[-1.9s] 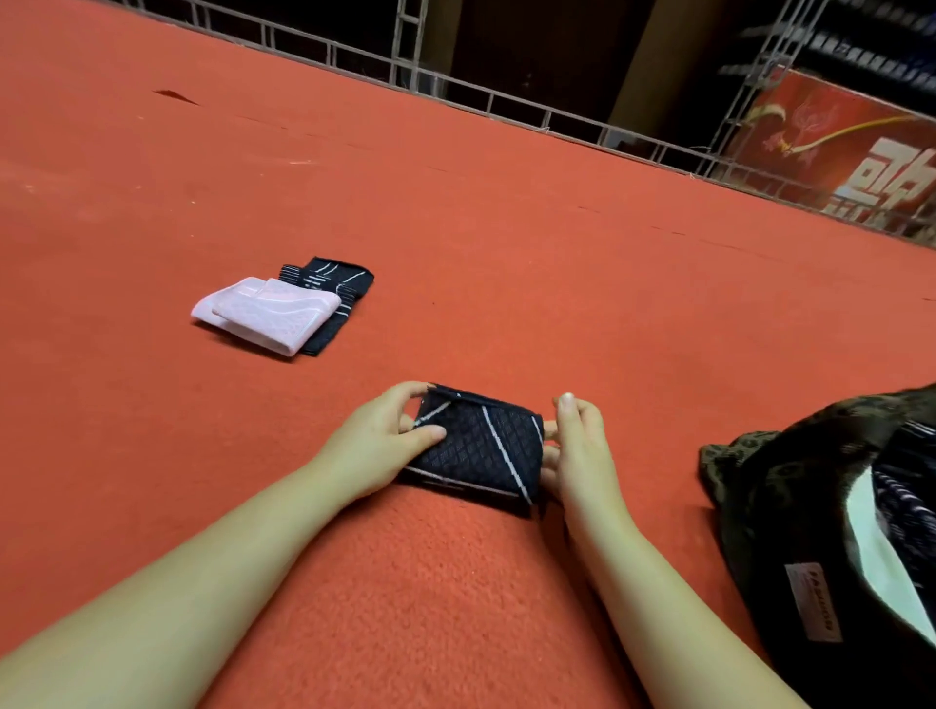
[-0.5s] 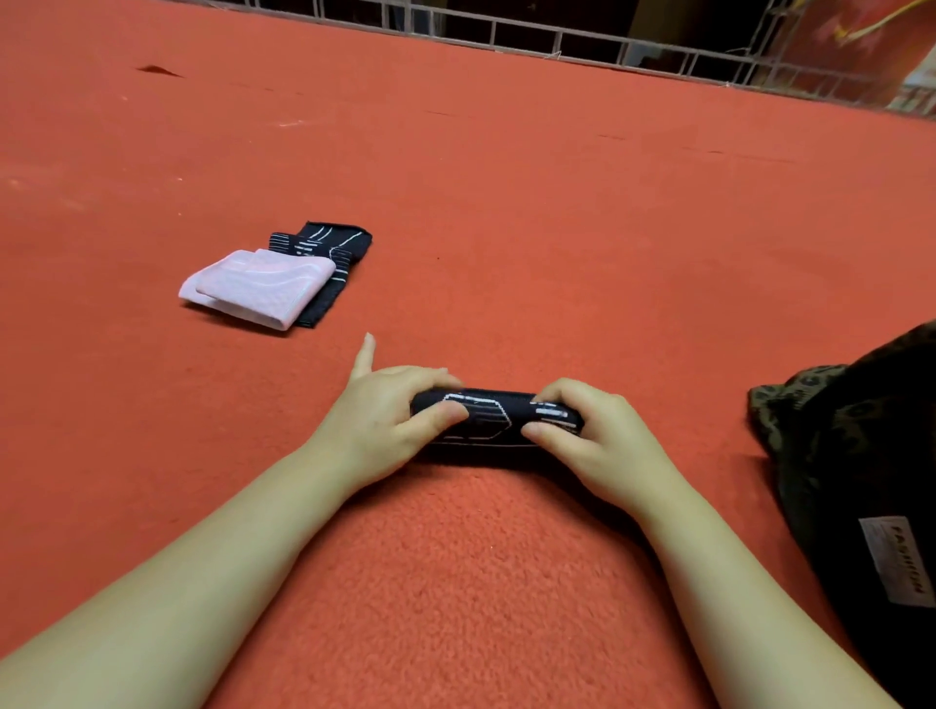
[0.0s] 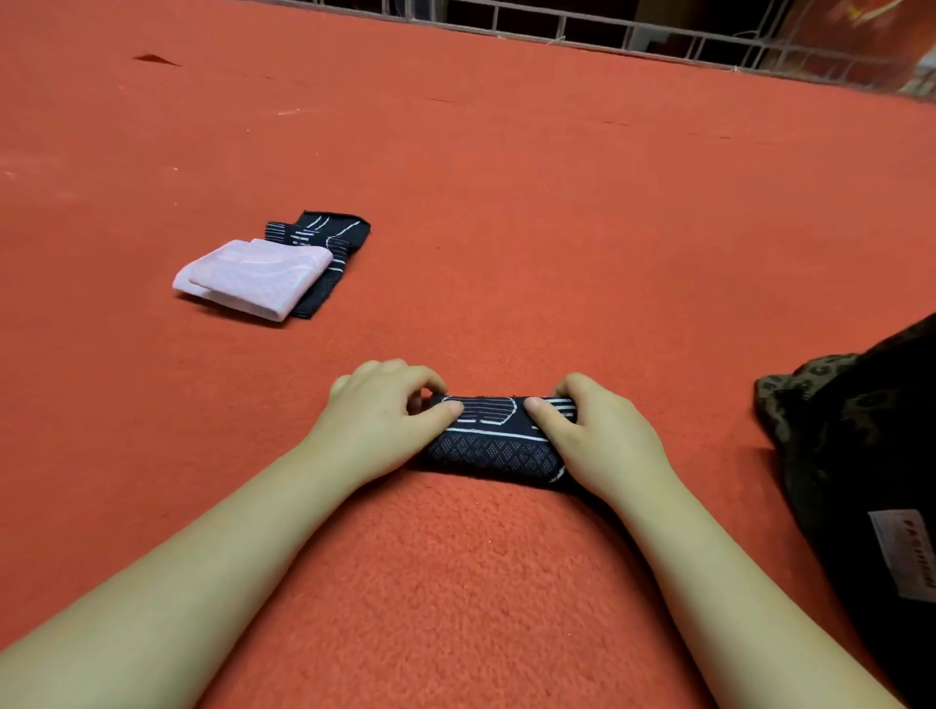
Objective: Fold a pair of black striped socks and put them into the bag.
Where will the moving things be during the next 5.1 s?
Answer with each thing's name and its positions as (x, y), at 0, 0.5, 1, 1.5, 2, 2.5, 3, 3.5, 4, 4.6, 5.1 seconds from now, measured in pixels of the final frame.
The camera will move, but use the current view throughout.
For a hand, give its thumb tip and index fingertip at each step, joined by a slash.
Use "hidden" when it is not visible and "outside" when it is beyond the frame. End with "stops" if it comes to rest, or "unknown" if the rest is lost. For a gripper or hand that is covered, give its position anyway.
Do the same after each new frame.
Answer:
black sock with white stripes: (494, 436) (505, 455) (845, 423) outside outside outside outside outside outside outside outside
leopard-print zippered bag: (863, 490) (863, 490) (863, 490) (863, 490) (863, 490) (863, 490) (863, 490) (863, 490) (879, 486) (854, 478) (830, 461)
left hand: (461, 401)/(453, 391) (512, 452)/(495, 433) outside unknown
right hand: (529, 395)/(550, 406) (547, 441)/(591, 474) outside outside outside outside outside outside outside outside outside

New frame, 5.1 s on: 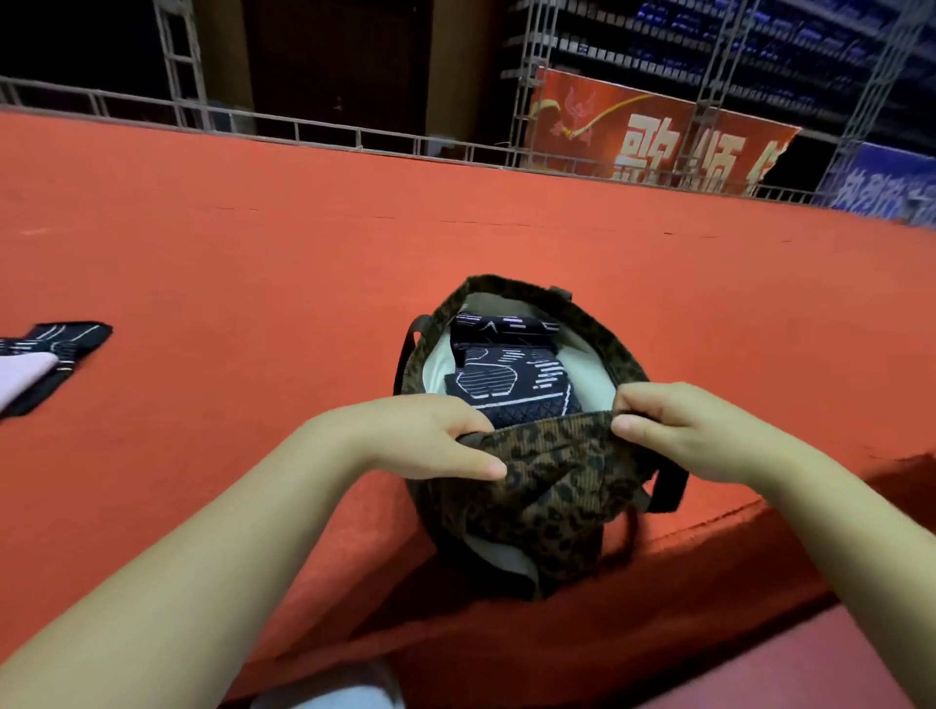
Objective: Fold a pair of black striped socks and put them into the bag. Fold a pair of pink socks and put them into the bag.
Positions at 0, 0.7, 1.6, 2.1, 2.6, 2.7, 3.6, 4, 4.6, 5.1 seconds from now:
pink sock: (20, 376) (20, 376) (3, 391) outside (149, 387) (181, 412) (208, 355) (198, 458) (212, 474) (211, 491)
left hand: (508, 469)/(466, 467) (245, 400)/(246, 417) outside outside (37, 400)/outside (56, 377)/outside (136, 342)/(137, 317) (117, 492)/(105, 472) (136, 444)/(116, 455) (156, 473)/(124, 484)
right hand: (605, 420)/(634, 437) (290, 313)/(321, 344) outside/(47, 347) outside/(12, 382) (101, 337)/(131, 349) (134, 320)/(156, 327) (216, 338)/(207, 306) (196, 462)/(193, 456) (217, 424)/(227, 416) (172, 455)/(221, 467)

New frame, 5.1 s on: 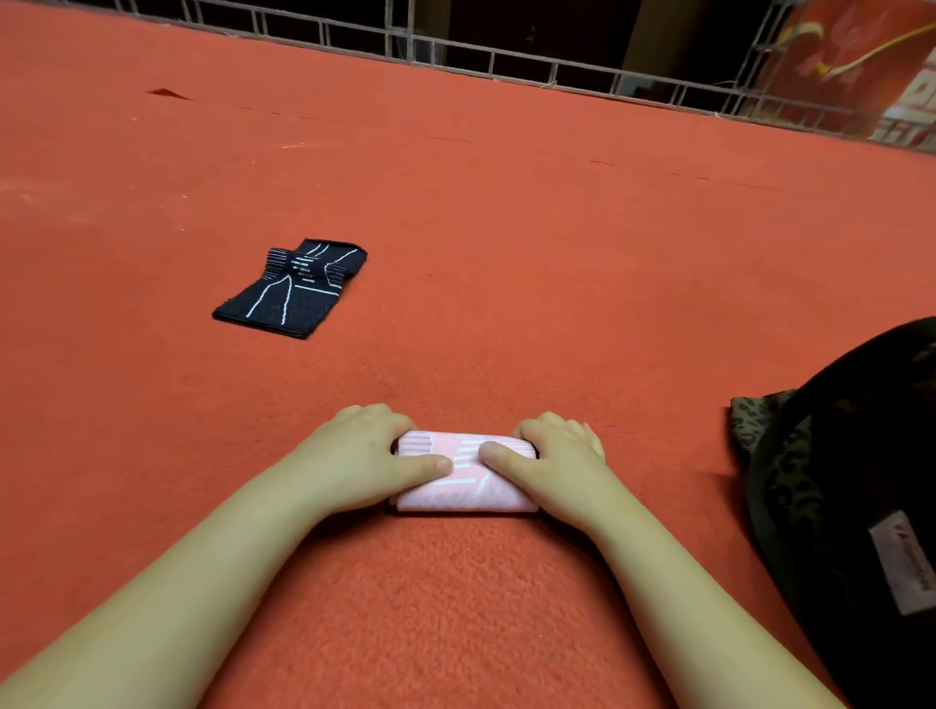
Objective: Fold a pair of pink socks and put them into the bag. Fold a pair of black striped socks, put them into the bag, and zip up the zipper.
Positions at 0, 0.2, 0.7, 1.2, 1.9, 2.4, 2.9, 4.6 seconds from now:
pink sock: (465, 472) (471, 497) (639, 463) outside outside outside hidden hidden
black sock with white stripes: (292, 288) (292, 288) (292, 288) (292, 288) (292, 288) (292, 288) (292, 288) (388, 329)
leopard-print zippered bag: (851, 497) (851, 497) (851, 497) (851, 497) (851, 497) (899, 544) (827, 488) (827, 488)
left hand: (448, 457)/(412, 460) (461, 491)/(422, 477) (577, 350)/(547, 408) outside outside outside (667, 354)/(622, 383) (373, 290)/(374, 293)
right hand: (483, 449)/(503, 461) (475, 476)/(507, 471) (685, 397)/(695, 404) outside outside outside (855, 280)/(805, 282) (403, 362)/(416, 318)

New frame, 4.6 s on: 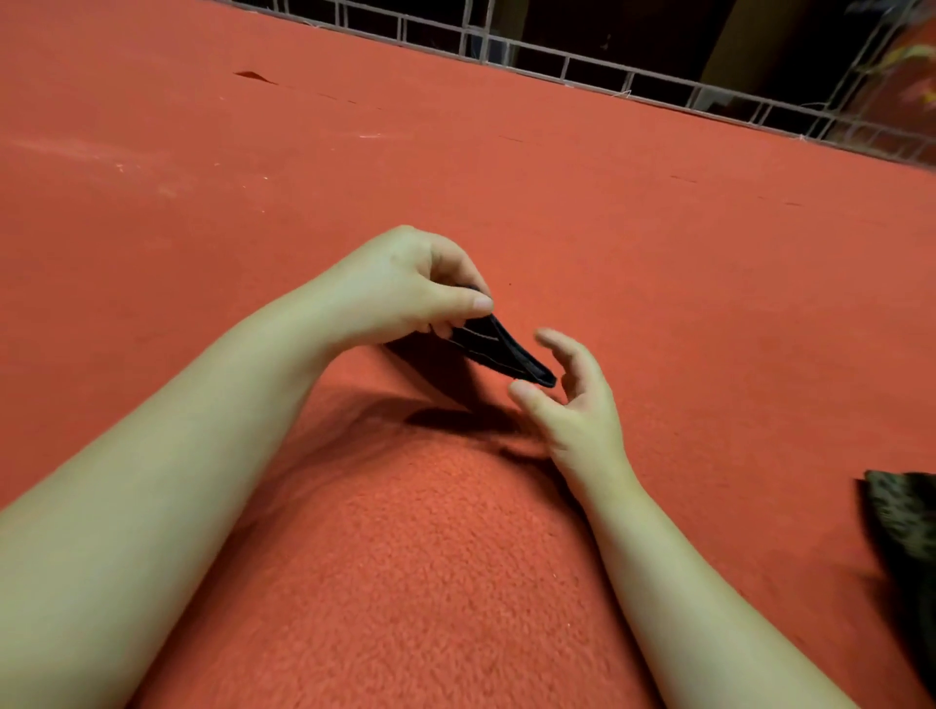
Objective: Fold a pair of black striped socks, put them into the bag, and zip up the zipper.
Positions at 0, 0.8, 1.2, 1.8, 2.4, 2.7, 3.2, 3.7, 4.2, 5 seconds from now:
black sock with white stripes: (490, 346) (518, 549) (521, 513) (523, 514) (538, 510) (520, 506) (529, 522) outside outside hidden
leopard-print zippered bag: (904, 556) (904, 556) (904, 556) (904, 556) (904, 556) (904, 556) (904, 556) (904, 556) (904, 556) outside
left hand: (484, 302)/(489, 307) (499, 599)/(502, 597) (493, 488)/(486, 426) (498, 597)/(523, 522) (503, 503)/(510, 520) (506, 464)/(472, 481) (548, 535)/(519, 488) (931, 533)/(916, 609) unknown
right hand: (508, 388)/(524, 338) (546, 508)/(574, 539) (528, 448)/(553, 461) (560, 630)/(531, 527) (579, 566)/(587, 534) (570, 466)/(573, 483) (571, 485)/(586, 522) outside unknown

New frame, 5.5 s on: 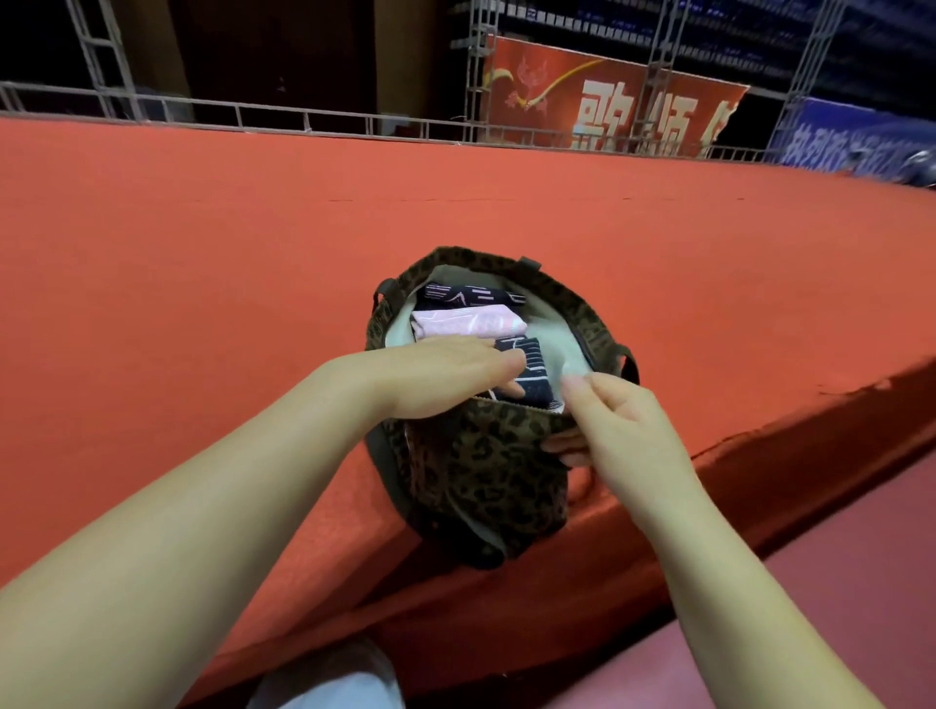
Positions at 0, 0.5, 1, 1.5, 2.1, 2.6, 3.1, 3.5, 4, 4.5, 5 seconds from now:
black sock with white stripes: (513, 368) (532, 370) (550, 371) (519, 376) (533, 347) stops
right hand: (554, 366)/(563, 421) (570, 441)/(598, 395) (618, 389)/(598, 394) (554, 397)/(585, 427) (588, 359)/(590, 373) (598, 320)/(596, 360) (619, 413)/(638, 389) (585, 388)/(627, 387) (588, 398)/(628, 396) (595, 410)/(620, 403) (585, 407)/(608, 397)

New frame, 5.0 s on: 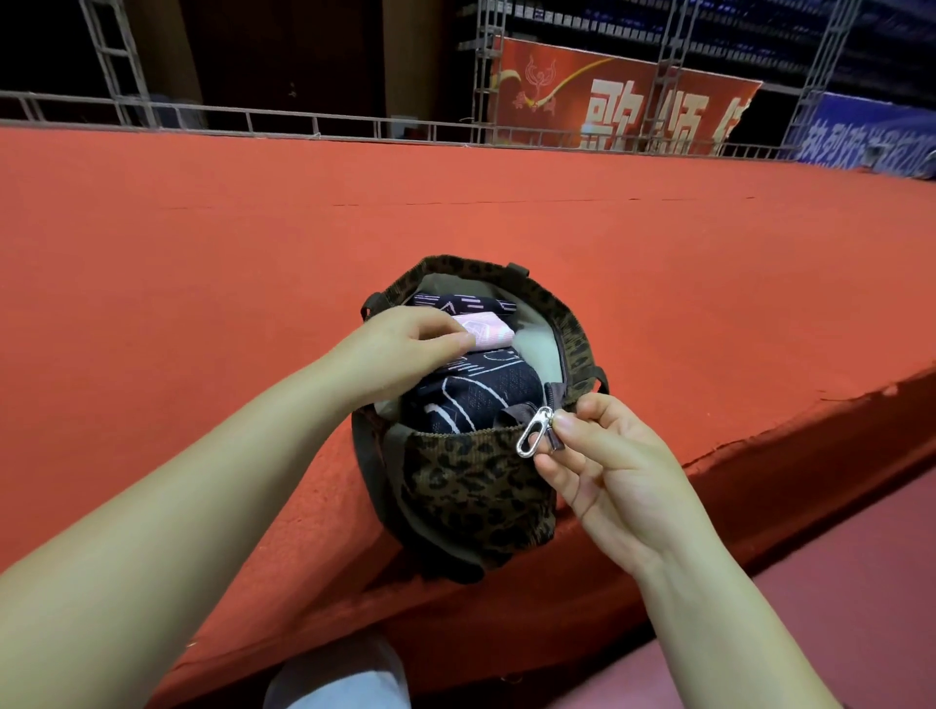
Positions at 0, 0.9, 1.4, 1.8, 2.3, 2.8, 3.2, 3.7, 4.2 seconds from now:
leopard-print zippered bag: (474, 418) (470, 426) (467, 415) (476, 402) (459, 409) (456, 412) (453, 421) (458, 424) (452, 399)
left hand: (477, 339)/(476, 353) (527, 375)/(526, 414) (503, 348)/(482, 377) (513, 293)/(487, 318) (479, 332)/(465, 354) (453, 286)/(434, 306) (445, 289)/(432, 309) (428, 234)/(422, 247) (364, 202)/(360, 222)
right hand: (550, 421)/(576, 411) (549, 400)/(591, 396) (562, 464)/(585, 434) (589, 461)/(604, 400) (507, 341)/(534, 408) (498, 393)/(504, 419) (436, 326)/(482, 363) (454, 355)/(462, 370) (455, 319)/(466, 343)

